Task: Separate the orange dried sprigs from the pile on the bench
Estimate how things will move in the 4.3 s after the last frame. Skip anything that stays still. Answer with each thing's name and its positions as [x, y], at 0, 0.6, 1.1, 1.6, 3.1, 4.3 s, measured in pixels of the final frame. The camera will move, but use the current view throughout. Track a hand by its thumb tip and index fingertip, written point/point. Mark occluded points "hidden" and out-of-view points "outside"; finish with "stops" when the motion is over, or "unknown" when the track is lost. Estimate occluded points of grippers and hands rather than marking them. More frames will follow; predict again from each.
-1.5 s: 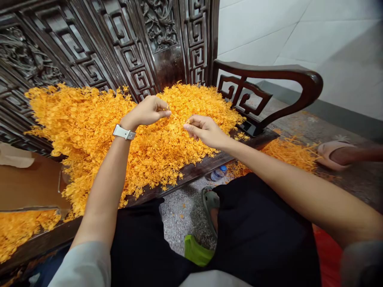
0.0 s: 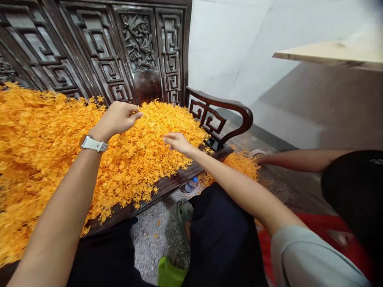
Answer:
orange branching sprig: [144, 118] [149, 131] [128, 107] [142, 121] [90, 97] [150, 114]
left hand: [143, 116]/[132, 122] [147, 125]/[146, 130] [128, 109]/[128, 114] [138, 118]/[136, 123] [92, 90]/[96, 109] [151, 114]/[149, 118]
right hand: [162, 139]/[162, 137] [150, 140]/[157, 143] [138, 266]/[141, 262] [159, 123]/[159, 130] [133, 222]/[144, 222] [149, 123]/[154, 132]

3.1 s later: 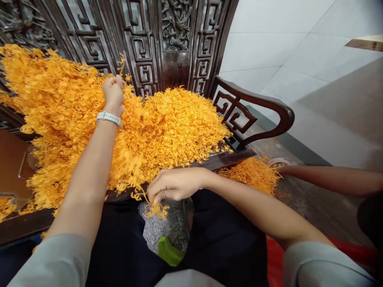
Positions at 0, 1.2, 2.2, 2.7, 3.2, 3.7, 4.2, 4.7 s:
orange branching sprig: [121, 72] [183, 97] [181, 76] [177, 85] [169, 71] [161, 58] [137, 74] [164, 91]
left hand: [125, 63]/[125, 86] [185, 97]/[179, 102] [185, 69]/[182, 82] unknown
right hand: [155, 200]/[164, 202] [181, 107]/[183, 118] [199, 102]/[182, 118] [184, 114]/[183, 129] [156, 213]/[167, 214] [183, 113]/[178, 120] [160, 220]/[159, 223] [176, 121]/[178, 126]

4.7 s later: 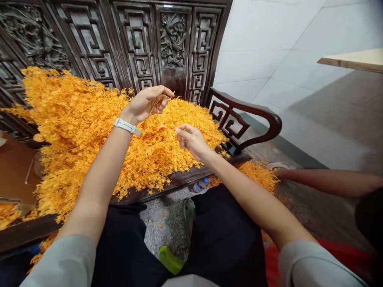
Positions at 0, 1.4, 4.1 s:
right hand: [174, 129]/[176, 133] [212, 207]/[211, 206] outside

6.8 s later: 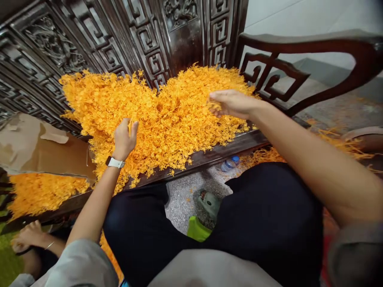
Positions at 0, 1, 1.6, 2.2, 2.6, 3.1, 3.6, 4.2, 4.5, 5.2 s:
orange branching sprig: [209, 104] [178, 125] [174, 122] [157, 127] [171, 116] [152, 124] [170, 127] [157, 126] [169, 123] [162, 134]
left hand: [139, 122]/[135, 125] [176, 122]/[173, 127] [174, 119]/[171, 122] [166, 121]/[161, 122] [172, 119]/[166, 121] [158, 123]/[154, 120] [175, 125]/[165, 126] [159, 122]/[153, 123] [169, 122]/[163, 125] [162, 123]/[156, 123]
right hand: [209, 97]/[212, 103] [195, 129]/[204, 130] [173, 126]/[182, 131] [208, 225]/[218, 208] [175, 113]/[181, 118] [184, 220]/[198, 216] [168, 131]/[176, 131] [191, 204]/[184, 189] [172, 118]/[176, 119] [158, 160]/[167, 162]

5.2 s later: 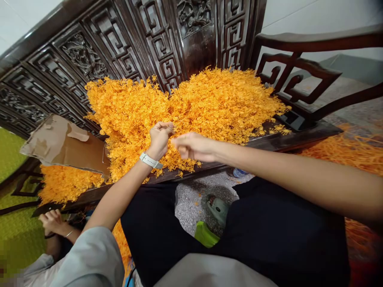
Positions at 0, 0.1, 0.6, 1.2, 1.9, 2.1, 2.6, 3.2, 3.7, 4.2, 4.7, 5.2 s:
orange branching sprig: [172, 136] [162, 127] [176, 126] hidden hidden hidden hidden hidden hidden hidden hidden hidden
orange branching sprig: hidden hidden hidden hidden hidden [182, 123] [188, 111] [176, 120] [187, 136] [170, 134] [176, 135] [175, 134]
left hand: [172, 125]/[166, 125] [165, 124]/[159, 125] [174, 123]/[173, 126] [177, 134]/[178, 130] [178, 145]/[179, 133] [176, 141]/[176, 129] [168, 138]/[163, 128] [182, 128]/[178, 115] [176, 136]/[181, 136] [167, 136]/[169, 136] [172, 137]/[174, 136] [170, 139]/[175, 138]
right hand: [168, 160]/[176, 162] [191, 226]/[192, 217] [178, 128]/[183, 134] [234, 73]/[222, 98] [197, 129]/[197, 127] [188, 128]/[188, 117] [200, 112]/[197, 111] [179, 119]/[183, 117] [191, 136]/[199, 143] [183, 176]/[191, 182] [178, 131]/[185, 134] [192, 245]/[208, 231]

